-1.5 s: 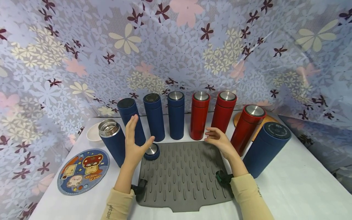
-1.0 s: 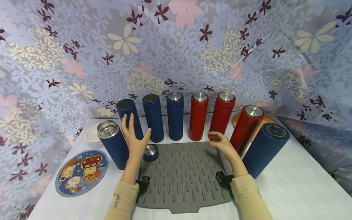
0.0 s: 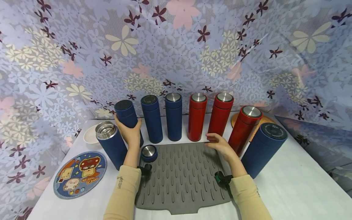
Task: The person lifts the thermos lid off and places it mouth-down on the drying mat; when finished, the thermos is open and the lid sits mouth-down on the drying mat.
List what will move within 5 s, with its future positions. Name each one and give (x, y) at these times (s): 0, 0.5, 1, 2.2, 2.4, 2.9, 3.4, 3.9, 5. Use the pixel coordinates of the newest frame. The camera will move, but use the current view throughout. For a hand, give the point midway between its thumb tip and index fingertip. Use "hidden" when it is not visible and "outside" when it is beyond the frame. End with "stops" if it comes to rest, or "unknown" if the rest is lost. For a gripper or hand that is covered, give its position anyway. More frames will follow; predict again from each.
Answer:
blue thermos body: (130, 128) (131, 128) (135, 127) (146, 136) (149, 137) (153, 138) (155, 141) (156, 144) (159, 144)
blue thermos lid with black top: (124, 108) (126, 108) (131, 107) (146, 114) (153, 117) (167, 124) (185, 135) (190, 142) (194, 141)
left hand: (133, 116) (134, 117) (139, 116) (153, 127) (156, 128) (164, 131) (176, 138) (182, 143) (174, 143)
right hand: (210, 139) (210, 139) (209, 139) (209, 139) (209, 138) (206, 131) (200, 128) (196, 133) (197, 134)

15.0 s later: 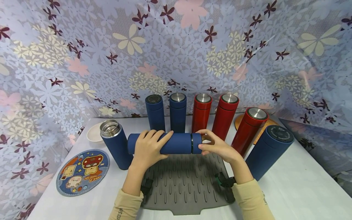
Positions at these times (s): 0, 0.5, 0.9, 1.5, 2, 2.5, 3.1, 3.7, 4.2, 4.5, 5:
blue thermos body: (160, 144) (160, 144) (160, 144) (161, 144) (161, 144) (163, 143) (165, 138) (145, 124) (139, 125) (137, 126) (135, 127)
blue thermos lid with black top: (197, 144) (198, 144) (197, 143) (198, 144) (199, 144) (202, 142) (207, 134) (204, 135) (201, 137) stops
right hand: (201, 137) (202, 137) (201, 138) (202, 137) (202, 138) (205, 140) (211, 133) (208, 134) (205, 136) stops

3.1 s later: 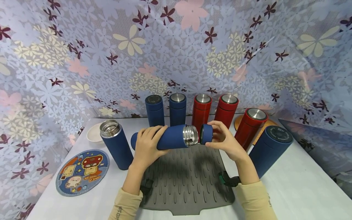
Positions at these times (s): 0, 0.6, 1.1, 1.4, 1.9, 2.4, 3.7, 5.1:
blue thermos body: (164, 138) (145, 124) (139, 125) (137, 126) (135, 127) (134, 127) hidden (134, 128)
blue thermos lid with black top: (207, 134) (204, 136) (201, 138) (201, 139) (199, 139) (194, 141) (166, 153) (169, 153)
left hand: (174, 137) (152, 121) (145, 122) (142, 123) (139, 124) (138, 124) unknown
right hand: (211, 134) (208, 135) (205, 136) (204, 137) (203, 137) (197, 139) (170, 151) (203, 140)

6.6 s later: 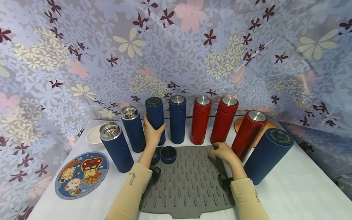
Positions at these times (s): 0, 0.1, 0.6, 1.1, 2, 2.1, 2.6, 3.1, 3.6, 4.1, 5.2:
blue thermos body: (157, 125) (157, 125) (157, 124) (154, 127) (163, 138) (164, 138) (163, 141) (164, 140) (163, 143) stops
blue thermos lid with printed black top: (154, 104) (154, 104) (154, 103) (145, 108) (191, 132) (194, 133) (199, 139) (200, 140) (200, 143) stops
left hand: (160, 118) (160, 118) (160, 117) (158, 121) (176, 136) (178, 136) (182, 140) (179, 139) (178, 142) stops
right hand: (214, 148) (214, 148) (214, 149) (214, 149) (208, 130) (208, 129) (204, 131) (203, 132) (201, 136) stops

